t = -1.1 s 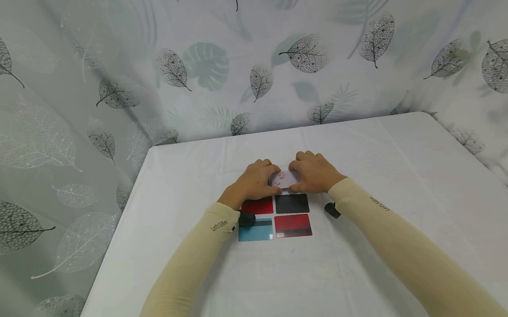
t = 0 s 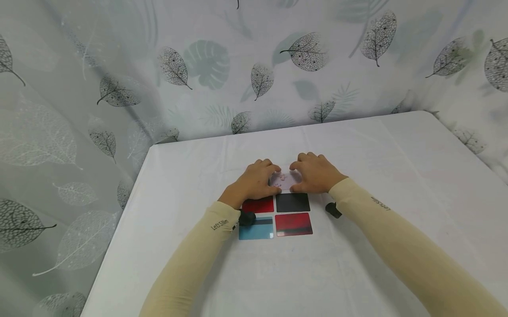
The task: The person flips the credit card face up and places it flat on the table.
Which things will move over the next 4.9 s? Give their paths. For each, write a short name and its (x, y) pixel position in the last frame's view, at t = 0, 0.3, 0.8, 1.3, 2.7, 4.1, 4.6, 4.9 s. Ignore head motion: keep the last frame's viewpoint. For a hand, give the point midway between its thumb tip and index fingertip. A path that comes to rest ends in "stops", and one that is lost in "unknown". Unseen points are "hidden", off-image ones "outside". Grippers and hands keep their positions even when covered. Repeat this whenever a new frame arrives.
left hand: (283, 180) (281, 180) (273, 186) (263, 198) (262, 203) stops
right hand: (293, 179) (292, 179) (282, 185) (273, 193) (272, 201) (267, 200) stops

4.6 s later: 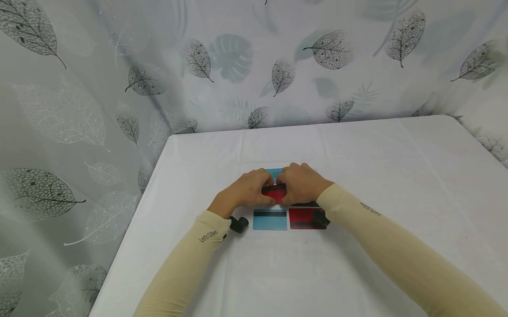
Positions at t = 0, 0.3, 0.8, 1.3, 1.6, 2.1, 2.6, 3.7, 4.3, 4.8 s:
red VIP card: (274, 194) (274, 193) (273, 192) (272, 192) (272, 192) (271, 191) (270, 190) (270, 185) stops

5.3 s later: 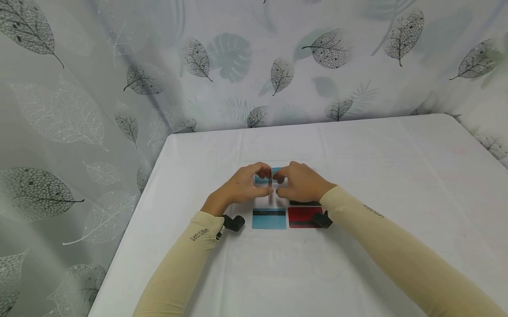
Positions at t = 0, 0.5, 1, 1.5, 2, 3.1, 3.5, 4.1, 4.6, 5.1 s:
red VIP card: (271, 180) (269, 179) (268, 183) (268, 185) (267, 187) (267, 192) (267, 193) (266, 194) (274, 194) (274, 194)
left hand: (274, 182) (275, 182) (274, 184) (273, 187) (269, 190) (267, 193) (267, 193) (265, 194) (269, 193) (283, 194)
right hand: (278, 187) (275, 177) (277, 181) (279, 185) (281, 187) (281, 194) (281, 196) (280, 196) (281, 193) (289, 193)

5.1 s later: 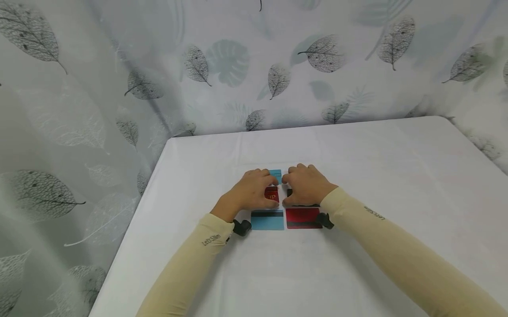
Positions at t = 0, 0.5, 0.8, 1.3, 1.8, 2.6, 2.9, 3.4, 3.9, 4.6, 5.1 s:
black VIP card: (291, 194) (291, 194) (291, 194) (291, 194) (291, 194) (307, 195) (306, 194) (305, 194) (304, 192) (303, 192) (299, 189)
left hand: (280, 195) (291, 197) (294, 198) (293, 198) (293, 198) (293, 198) (291, 198) (291, 198) (295, 196) stops
right hand: (286, 194) (295, 192) (297, 192) (300, 194) (301, 195) (309, 194) (305, 195) (306, 197) (304, 196) (303, 195) (300, 194)

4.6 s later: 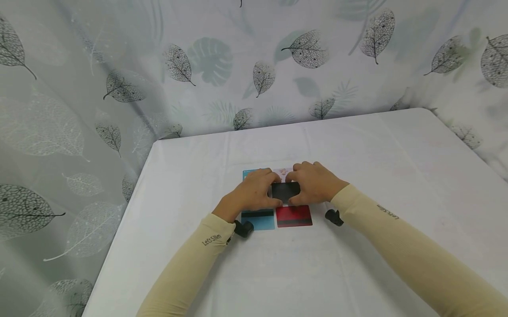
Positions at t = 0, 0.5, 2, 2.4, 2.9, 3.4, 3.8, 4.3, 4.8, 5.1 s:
black VIP card: (287, 193) (285, 191) (284, 185) (284, 185) (284, 183) stops
left hand: (283, 193) (281, 192) (282, 186) (284, 185) (285, 184) (286, 179) (285, 185) stops
right hand: (291, 193) (288, 192) (287, 190) (286, 190) (286, 189) (286, 186) stops

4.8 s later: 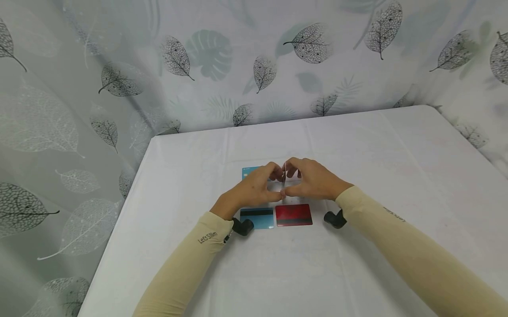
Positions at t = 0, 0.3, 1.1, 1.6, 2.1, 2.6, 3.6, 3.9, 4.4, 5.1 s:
black VIP card: (284, 179) (285, 179) (287, 181) (287, 184) (289, 186) (289, 188) (290, 191) stops
left hand: (286, 186) (285, 186) (284, 187) (284, 188) (284, 189) (285, 190) (285, 191) (284, 192) (282, 192) (268, 218)
right hand: (285, 182) (287, 181) (294, 180) (294, 183) (295, 188) (297, 191) (298, 192) (298, 192) (298, 192) (289, 194)

